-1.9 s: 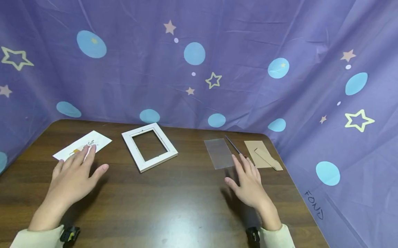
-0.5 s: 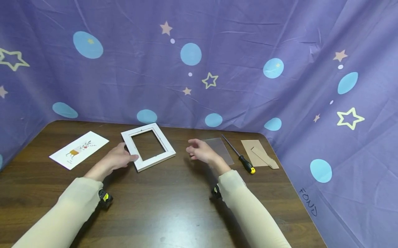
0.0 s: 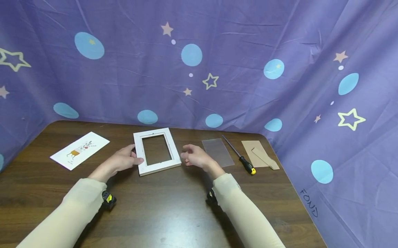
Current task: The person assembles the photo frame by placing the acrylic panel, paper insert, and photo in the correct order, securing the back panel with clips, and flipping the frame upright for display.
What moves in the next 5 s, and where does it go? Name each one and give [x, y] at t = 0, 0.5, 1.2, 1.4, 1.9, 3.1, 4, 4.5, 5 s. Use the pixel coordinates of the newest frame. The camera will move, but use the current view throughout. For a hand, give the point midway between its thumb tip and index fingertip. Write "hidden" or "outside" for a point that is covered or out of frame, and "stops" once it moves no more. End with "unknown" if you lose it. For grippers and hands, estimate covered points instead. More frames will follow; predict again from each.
white picture frame: [157, 150] [165, 156] [171, 160] [172, 161] [174, 165] [176, 168] stops
left hand: [133, 153] [143, 156] [148, 161] [150, 162] [152, 166] stops
right hand: [177, 151] [179, 156] [184, 163] [185, 163] [187, 168] [189, 170] [205, 158] [218, 153] [220, 159]

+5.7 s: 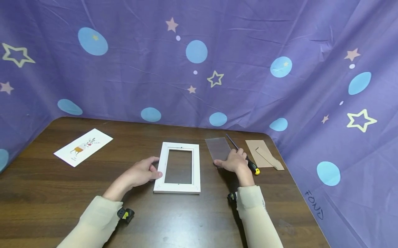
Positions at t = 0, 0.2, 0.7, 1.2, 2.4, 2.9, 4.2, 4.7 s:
clear acrylic panel: [221, 152] [221, 152] [221, 154] [222, 155] [223, 156] [223, 156] [196, 146] [184, 153]
right hand: [220, 157] [220, 159] [222, 162] [225, 162] [229, 157] [229, 157] [204, 148] [192, 155]

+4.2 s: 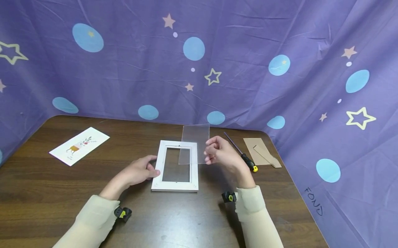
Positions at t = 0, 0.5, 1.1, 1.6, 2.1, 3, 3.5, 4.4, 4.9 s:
clear acrylic panel: [194, 145] [182, 152] [178, 158] [177, 160] [177, 161] stops
right hand: [202, 147] [190, 154] [185, 159] [184, 162] [184, 163] [183, 163] [183, 163] [183, 157] [184, 157]

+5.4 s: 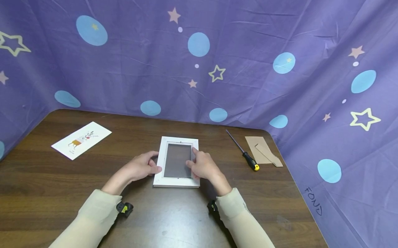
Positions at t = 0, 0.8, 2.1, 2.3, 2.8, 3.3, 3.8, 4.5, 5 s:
white card with deer illustration: [81, 140] [81, 140] [81, 140] [81, 140] [81, 140] [81, 140] [81, 140] [86, 139] [90, 142]
left hand: [155, 162] [155, 161] [156, 161] [156, 161] [155, 161] [153, 158] [131, 142] [90, 137] [89, 142]
right hand: [185, 154] [184, 154] [183, 156] [183, 157] [188, 155] [193, 158] stops

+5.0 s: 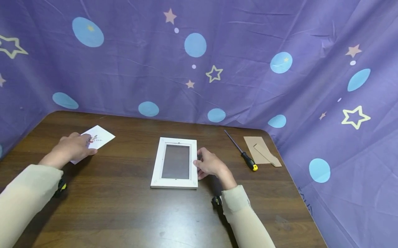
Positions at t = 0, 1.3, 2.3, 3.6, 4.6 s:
white card with deer illustration: [88, 143] [101, 136] [142, 141] [174, 160] [175, 160]
left hand: [87, 144] [98, 138] [129, 135] [159, 154] [161, 155]

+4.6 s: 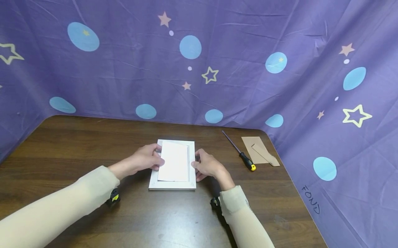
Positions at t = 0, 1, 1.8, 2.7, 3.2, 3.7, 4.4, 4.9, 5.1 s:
left hand: [159, 157] [159, 150] [161, 151] [158, 149] [150, 147] [150, 148] [152, 156] [151, 163] [150, 164]

